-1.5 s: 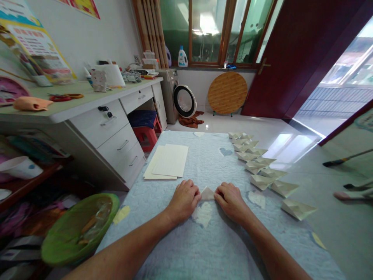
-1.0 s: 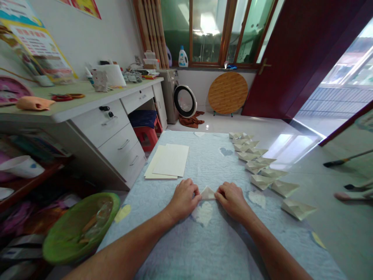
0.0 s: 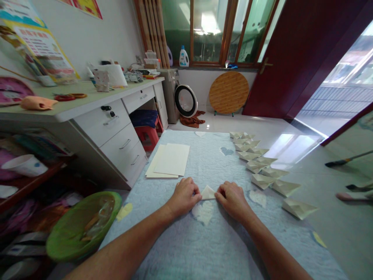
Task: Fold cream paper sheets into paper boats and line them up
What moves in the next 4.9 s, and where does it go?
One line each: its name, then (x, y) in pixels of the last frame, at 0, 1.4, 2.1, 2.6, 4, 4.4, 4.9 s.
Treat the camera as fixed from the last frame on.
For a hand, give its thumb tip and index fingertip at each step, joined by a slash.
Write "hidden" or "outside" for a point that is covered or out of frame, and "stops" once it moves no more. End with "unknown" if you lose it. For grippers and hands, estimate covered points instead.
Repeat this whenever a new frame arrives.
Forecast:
left hand: (200, 196)/(199, 198) (204, 200)/(211, 194) (206, 210)/(210, 203) (215, 223)/(212, 202) (211, 226)/(206, 202) (209, 225)/(199, 209) (209, 223)/(197, 209)
right hand: (217, 193)/(219, 197) (217, 192)/(219, 196) (221, 191)/(223, 196) (216, 193)/(215, 182) (209, 194)/(208, 175) (219, 193)/(214, 175) (224, 192)/(218, 174)

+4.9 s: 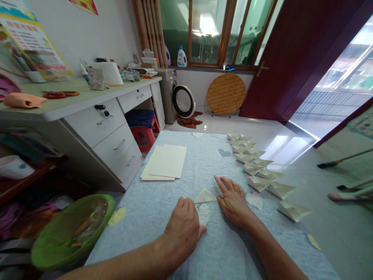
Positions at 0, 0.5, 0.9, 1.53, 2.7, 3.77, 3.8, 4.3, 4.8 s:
folded cream paper: (205, 197) (204, 196) (205, 191) (202, 188) (204, 194) stops
left hand: (205, 226)/(193, 213) (201, 205)/(198, 194) (202, 203)/(200, 184) (208, 196)/(208, 186) (202, 201)/(207, 187) (208, 202)/(206, 186) (208, 202)/(206, 187) (206, 200)/(205, 186) (202, 195)/(201, 190)
right hand: (221, 194)/(215, 177) (209, 201)/(207, 178) (212, 189)/(212, 177) (205, 194)/(207, 194) (212, 191)/(218, 203) (206, 196)/(210, 201) (206, 197)/(210, 200) (208, 197)/(209, 197) (210, 197)/(206, 196)

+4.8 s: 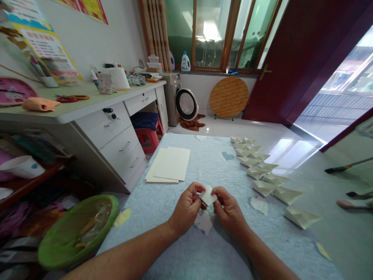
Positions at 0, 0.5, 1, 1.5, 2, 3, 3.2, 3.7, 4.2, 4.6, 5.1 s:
left hand: (206, 198)/(205, 193) (208, 198)/(203, 194) (213, 205)/(207, 190) (212, 210)/(211, 190) (208, 197)/(205, 190) (205, 208)/(209, 199) (204, 206)/(203, 203) (203, 202)/(200, 208) (204, 206)/(201, 209) (203, 201)/(203, 205) (204, 201)/(203, 205)
right hand: (215, 201)/(210, 199) (214, 205)/(210, 201) (210, 199)/(213, 205) (212, 196)/(215, 205) (217, 200)/(213, 188) (211, 200)/(207, 204) (211, 200)/(207, 205) (209, 201)/(206, 206) (213, 204)/(211, 209) (212, 199)/(212, 204) (213, 199)/(213, 204)

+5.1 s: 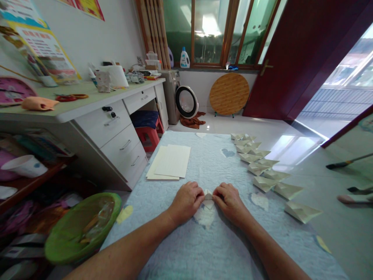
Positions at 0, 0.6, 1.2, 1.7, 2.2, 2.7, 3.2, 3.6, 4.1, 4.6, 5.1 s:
left hand: (204, 197)/(204, 201) (206, 203)/(208, 206) (206, 196)/(203, 198) (203, 194)/(200, 196) (203, 195)/(200, 194) (202, 197)/(200, 193) (199, 192)/(203, 193) (209, 215)/(207, 203) (209, 217)/(203, 208) (208, 216)/(203, 211) (207, 213)/(202, 210)
right hand: (214, 195)/(214, 200) (211, 201)/(207, 203) (213, 195)/(214, 199) (213, 194)/(215, 198) (214, 195)/(216, 197) (212, 194)/(209, 197) (209, 195)/(208, 195) (210, 194)/(210, 190) (218, 196)/(212, 184) stops

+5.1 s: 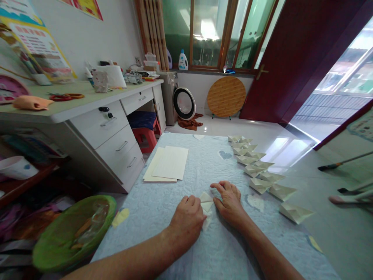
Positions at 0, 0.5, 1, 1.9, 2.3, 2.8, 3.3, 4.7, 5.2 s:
left hand: (204, 215)/(199, 212) (201, 202)/(201, 199) (205, 199)/(208, 200) (203, 203)/(204, 206) (203, 200)/(203, 200) (203, 194)/(201, 197) (204, 195)/(200, 196) (199, 212)/(204, 204) (198, 212)/(201, 208)
right hand: (217, 197)/(210, 188) (211, 201)/(211, 199) (209, 198)/(210, 200) (217, 202)/(212, 202) (213, 198)/(213, 202) (213, 195)/(214, 199) (213, 194)/(215, 199) (212, 196)/(212, 194) (216, 197)/(211, 192)

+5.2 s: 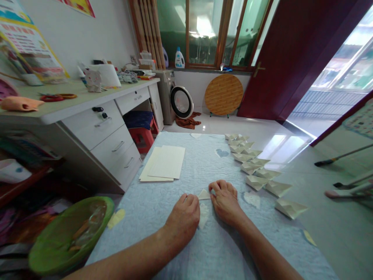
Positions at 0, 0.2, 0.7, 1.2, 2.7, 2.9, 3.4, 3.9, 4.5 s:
folded cream paper: (204, 195) (204, 195) (207, 195) (204, 195) (203, 194) (203, 195) (202, 199) (201, 202) (203, 195)
left hand: (195, 211)/(198, 207) (195, 211)/(198, 207) (197, 207)/(205, 197) (198, 209)/(206, 197) (200, 199)/(203, 199) (200, 199)/(204, 199) (200, 198)/(205, 201) (200, 198)/(203, 201) (196, 196)/(198, 197)
right hand: (213, 195)/(208, 191) (214, 195)/(208, 190) (215, 195)/(209, 189) (212, 193)/(212, 191) (208, 197)/(208, 202) (208, 198)/(208, 202) (204, 199)/(203, 199) (205, 197)/(205, 203) (213, 193)/(213, 197)

